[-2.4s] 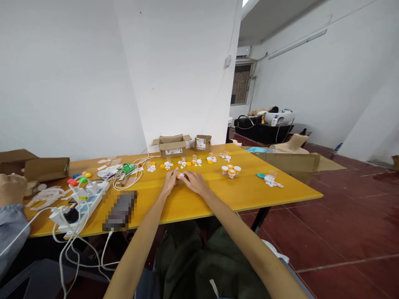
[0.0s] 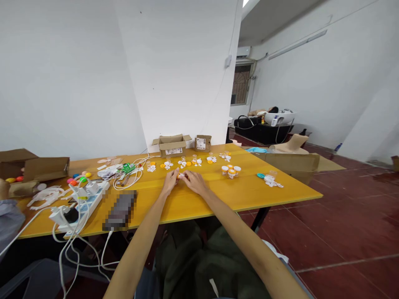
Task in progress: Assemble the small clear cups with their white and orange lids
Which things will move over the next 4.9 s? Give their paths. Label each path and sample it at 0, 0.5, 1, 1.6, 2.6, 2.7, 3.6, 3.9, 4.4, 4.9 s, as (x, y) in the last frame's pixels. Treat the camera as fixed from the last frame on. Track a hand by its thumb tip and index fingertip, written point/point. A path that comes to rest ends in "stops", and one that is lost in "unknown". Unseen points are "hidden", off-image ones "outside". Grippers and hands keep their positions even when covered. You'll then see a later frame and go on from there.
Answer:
small clear cup with white and orange lid: (181, 177) (181, 177) (181, 177) (181, 177) (182, 175) (183, 175) (182, 175) (182, 175) (182, 175) (196, 175)
left hand: (182, 168)/(177, 178) (182, 167)/(178, 177) (182, 168)/(177, 178) (182, 169)/(178, 177) (184, 168)/(180, 178) (184, 167)/(181, 178) (183, 169)/(181, 177) (183, 169)/(179, 178) (185, 173)/(181, 177) (188, 177)/(186, 178)
right hand: (179, 177)/(181, 178) (177, 181)/(180, 173) (178, 178)/(180, 176) (178, 179)/(180, 175) (181, 178)/(180, 176) (182, 178)/(180, 175) (181, 177)/(180, 175) (181, 177)/(181, 176) (184, 179)/(179, 175) (195, 178)/(193, 173)

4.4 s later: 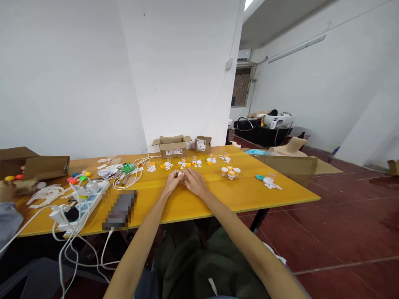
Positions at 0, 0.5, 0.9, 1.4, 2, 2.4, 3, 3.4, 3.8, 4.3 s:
small clear cup with white and orange lid: (182, 175) (196, 175) (222, 175) stops
small clear cup: (149, 164) (149, 164) (149, 164) (149, 164) hidden hidden hidden hidden hidden (183, 182)
orange lid ring: (153, 164) (153, 164) (153, 164) (153, 164) (153, 164) (155, 167) (158, 172) (159, 176) (174, 184) (184, 190)
bunch of small white plastic parts: (152, 169) (152, 169) (152, 169) (152, 169) hidden hidden hidden hidden hidden (175, 193)
left hand: (185, 174)/(181, 177) (188, 178)/(186, 178) (186, 180)/(184, 182) (174, 180)/(175, 175) (160, 171)/(154, 166) (157, 168)/(153, 164) (154, 169)/(154, 168) (158, 179)/(158, 177) (173, 188)/(173, 186) (183, 196)/(186, 191)
right hand: (184, 179)/(179, 175) (195, 178)/(193, 174) (218, 176)/(219, 173) (217, 187)/(217, 177) (216, 190)/(214, 179) (216, 191)/(214, 179) (215, 194)/(212, 181) (214, 194)/(211, 181) (213, 194)/(209, 184) (193, 192)/(186, 189)

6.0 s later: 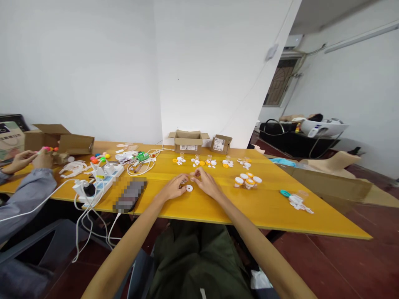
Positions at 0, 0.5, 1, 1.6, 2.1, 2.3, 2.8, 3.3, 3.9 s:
small clear cup: (194, 177) (206, 176) stops
white round lid disc: (190, 189) (190, 189) (189, 188) (190, 187) (192, 185) (196, 180) (194, 181) (191, 186) (190, 190)
left hand: (186, 188)/(190, 183) (180, 187)/(186, 184) (178, 182)/(184, 180) (179, 186)/(181, 185) (181, 188)/(182, 191) (186, 188)/(186, 190) (189, 183)/(189, 184) (186, 179)/(186, 182) (188, 187)/(188, 190)
right hand: (192, 179)/(193, 176) (206, 177)/(203, 171) (188, 189)/(185, 188) (189, 189)/(189, 188) (192, 186)/(191, 187) (196, 181)/(194, 182) (195, 182)/(193, 183) (190, 188)/(189, 187) (189, 191)/(189, 190)

